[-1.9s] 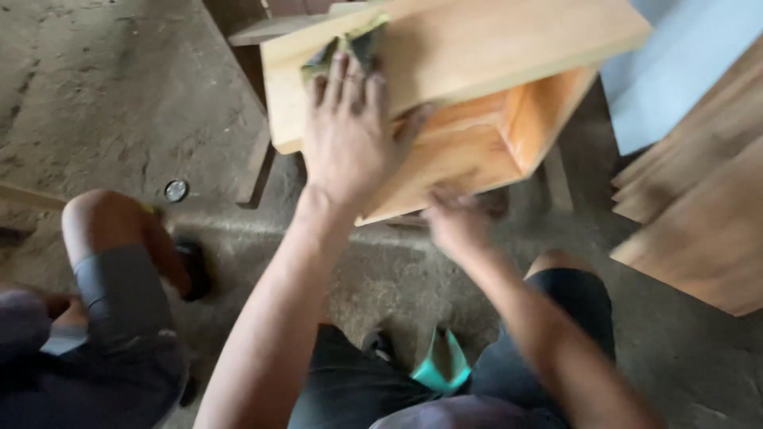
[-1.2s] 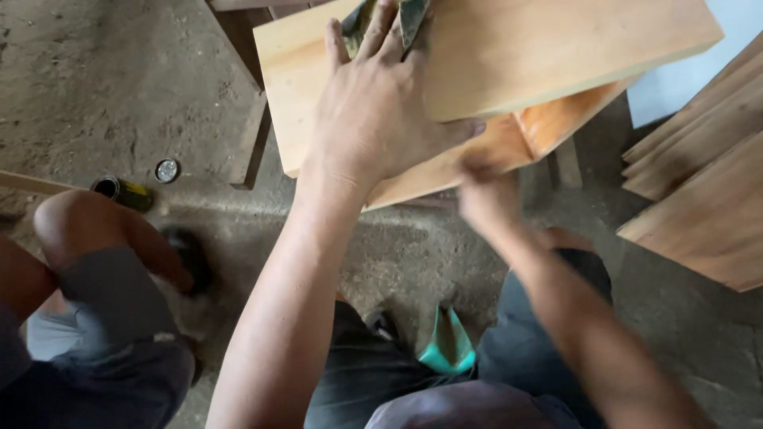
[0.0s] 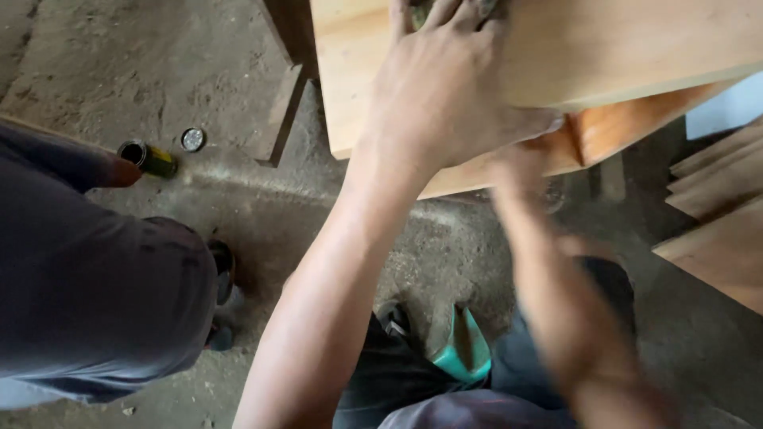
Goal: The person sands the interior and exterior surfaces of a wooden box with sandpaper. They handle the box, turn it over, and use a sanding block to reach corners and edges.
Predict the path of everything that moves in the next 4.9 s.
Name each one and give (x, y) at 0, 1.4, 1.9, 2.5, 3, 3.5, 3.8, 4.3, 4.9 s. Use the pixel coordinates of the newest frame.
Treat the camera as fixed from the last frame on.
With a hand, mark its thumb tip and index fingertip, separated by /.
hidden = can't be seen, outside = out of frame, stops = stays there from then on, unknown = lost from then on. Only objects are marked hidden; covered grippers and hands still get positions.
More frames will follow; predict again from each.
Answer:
light wooden box: (536, 66) (535, 64) (540, 69) (546, 71) (543, 69) (538, 83) (527, 74) (537, 99) (537, 99)
dark gray-green sandpaper: (451, 10) (449, 8) (447, 9) (460, 6) outside (458, 5) outside (419, 295) (463, 315)
reddish-brown sandpaper: hidden hidden (436, 174) (558, 137) (548, 157) (548, 175) (518, 218) (450, 318) (451, 357)
left hand: (548, 120)/outside (545, 117)/outside (546, 116)/(489, 10) (530, 127)/outside (535, 128)/outside (532, 132)/(483, 1) (533, 102)/outside (439, 313)/(434, 292) (458, 359)/(475, 340)
right hand: (460, 145)/(470, 126) (452, 159)/(456, 145) (434, 171)/(434, 161) (530, 150)/(538, 133) (522, 160)/(540, 142) (533, 178)/(534, 169) (426, 237)/(424, 234) (457, 279)/(455, 281) (483, 324)/(455, 300)

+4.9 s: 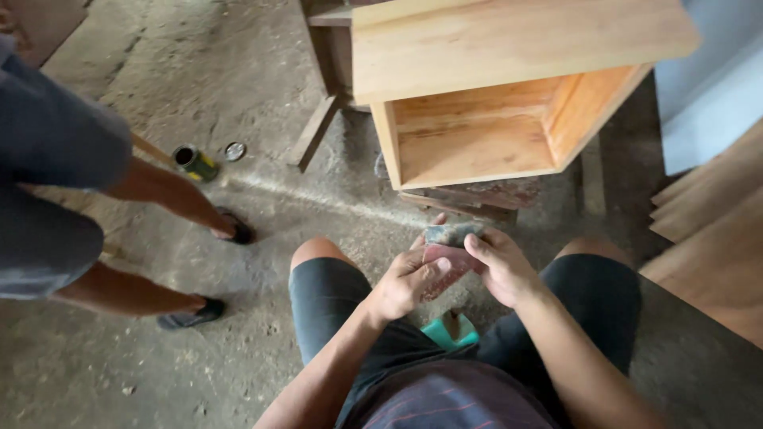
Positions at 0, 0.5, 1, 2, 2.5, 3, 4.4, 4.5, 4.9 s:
light wooden box: (501, 83) (501, 83) (513, 67) (503, 83) (504, 86) (497, 87) (499, 92) stops
dark gray-green sandpaper: (453, 234) (601, 179) (569, 151) (564, 163) (565, 168) (559, 171) (562, 172) (563, 172) (561, 177)
reddish-brown sandpaper: (444, 267) (465, 172) (479, 171) (472, 178) (460, 182) hidden hidden hidden hidden
left hand: (448, 262)/(462, 256) (480, 179)/(485, 170) (493, 187)/(499, 172) (475, 199)/(487, 190) (467, 196)/(481, 186) (486, 182)/(491, 171) (505, 175)/(511, 162) (511, 174)/(514, 162) (513, 173)/(509, 165)
right hand: (467, 237)/(449, 229) (582, 169)/(606, 155) (559, 144)/(568, 143) (555, 153)/(563, 157) (560, 153)/(569, 163) (557, 157)/(568, 154) (555, 165)/(565, 166) stops

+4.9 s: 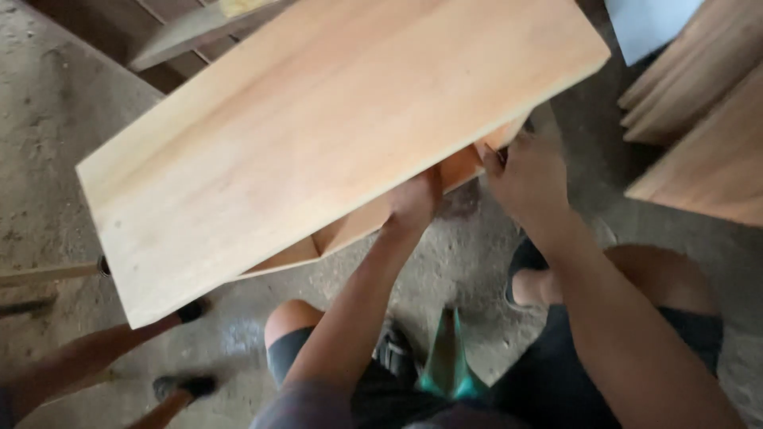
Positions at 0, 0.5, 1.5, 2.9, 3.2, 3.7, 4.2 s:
light wooden box: (352, 149) (353, 135) (341, 139) (344, 126) (344, 133) (374, 88) (286, 157)
dark gray-green sandpaper: (500, 155) (502, 144) (500, 152) (503, 135) (499, 146) (440, 231) (356, 351)
reddish-brown sandpaper: hidden hidden hidden hidden hidden (401, 288) (334, 308)
left hand: (441, 147)/(434, 133) (451, 133)/(447, 118) (422, 143)/(420, 130) (468, 133)/(466, 126) (470, 129)/(466, 123) (402, 278)/(410, 264) (353, 309)/(364, 280)
right hand: (489, 140)/(504, 138) (486, 138)/(502, 130) (495, 136)/(511, 138) (487, 138)/(503, 128) (485, 142)/(500, 133) (494, 153)/(507, 128) (348, 346)/(335, 319)

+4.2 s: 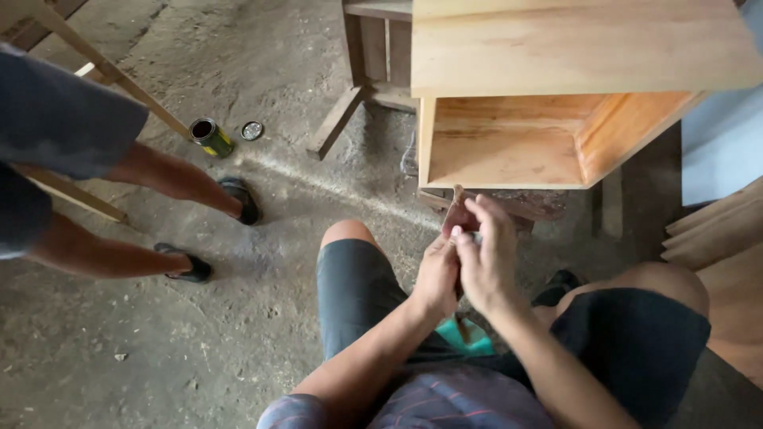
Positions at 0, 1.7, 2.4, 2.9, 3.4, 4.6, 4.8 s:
light wooden box: (554, 83) hidden (536, 111) (544, 109) (535, 105) stops
dark gray-green sandpaper: (470, 238) hidden (446, 217) stops
reddish-brown sandpaper: (458, 216) hidden (549, 209) (528, 220) hidden (589, 199) (586, 203)
left hand: (459, 233)/(473, 222) (425, 193)/(417, 190) (448, 172)/(424, 148) (449, 175)/(435, 152) (444, 182)/(436, 158) stops
right hand: (465, 233)/(476, 205) (375, 196)/(374, 187) (543, 216)/(539, 207) (541, 214)/(543, 208) (567, 205)/(565, 199) (566, 200)/(565, 189) (572, 194)/(575, 191)

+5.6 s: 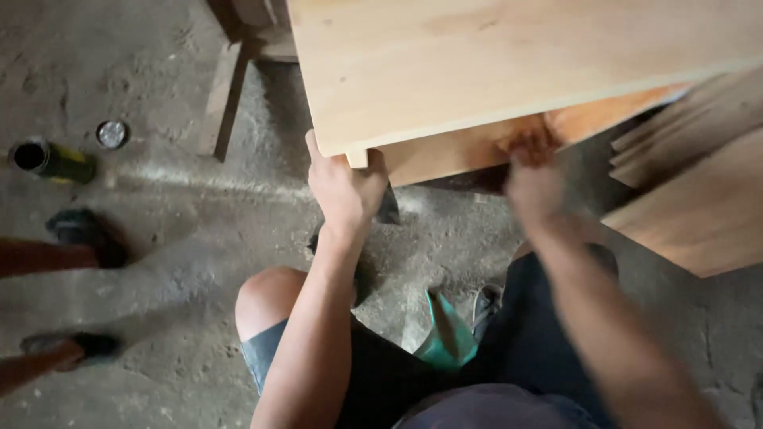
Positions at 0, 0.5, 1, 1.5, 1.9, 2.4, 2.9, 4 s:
light wooden box: (507, 72) (501, 72) (498, 77) (491, 77) (502, 60) (547, 34) (526, 45) (519, 73)
dark gray-green sandpaper: (389, 207) (385, 206) (384, 211) (383, 212) (384, 203) (384, 205) (377, 212) (474, 213)
reddish-brown sandpaper: (529, 141) (454, 155) (428, 161) (420, 151) (414, 143) (541, 115) (662, 113) (349, 216)
left hand: (364, 146)/(346, 123) (365, 149)/(355, 129) (367, 154)/(356, 130) (373, 144)/(362, 124) (371, 147)/(359, 119) (371, 141)/(337, 102) (366, 147)/(331, 112) (326, 229)/(323, 229)
right hand: (499, 157)/(503, 144) (456, 168)/(442, 153) (441, 178)/(410, 175) (438, 149)/(416, 136) (399, 154)/(384, 137) (520, 131)/(522, 124) (657, 132)/(666, 137) (491, 210)/(488, 200)

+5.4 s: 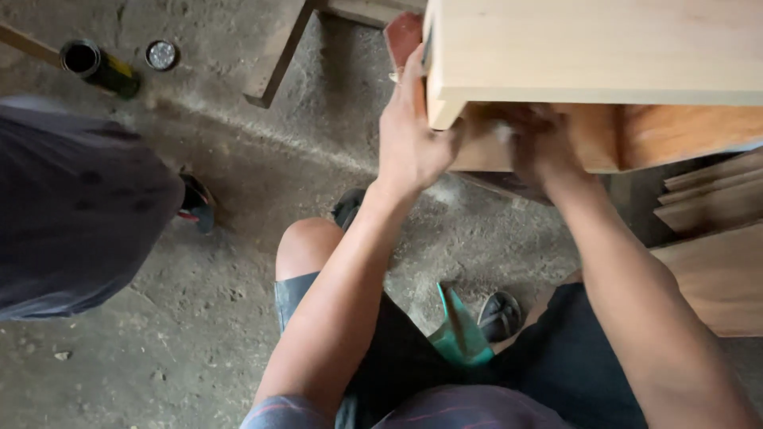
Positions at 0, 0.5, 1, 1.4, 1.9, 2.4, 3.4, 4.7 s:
light wooden box: (590, 72) (586, 74) (595, 52) (581, 63) (585, 69) (585, 78) (608, 89) (627, 74)
reddish-brown sandpaper: (404, 39) (405, 37) (409, 25) hidden hidden hidden (418, 52) (426, 34)
left hand: (456, 112)/(424, 38) (463, 104)/(424, 32) (465, 109)/(418, 28) (471, 103)/(419, 28) (463, 103)/(418, 34) (462, 100)/(433, 52) (476, 100)/(448, 35) (478, 98)/(446, 20)
right hand: (515, 134)/(498, 113) (437, 191)/(428, 170) (505, 173)/(477, 150) (452, 174)/(449, 163) (466, 166)/(462, 162) (467, 164)/(462, 156) (440, 123)/(445, 103) (581, 112)/(591, 83)

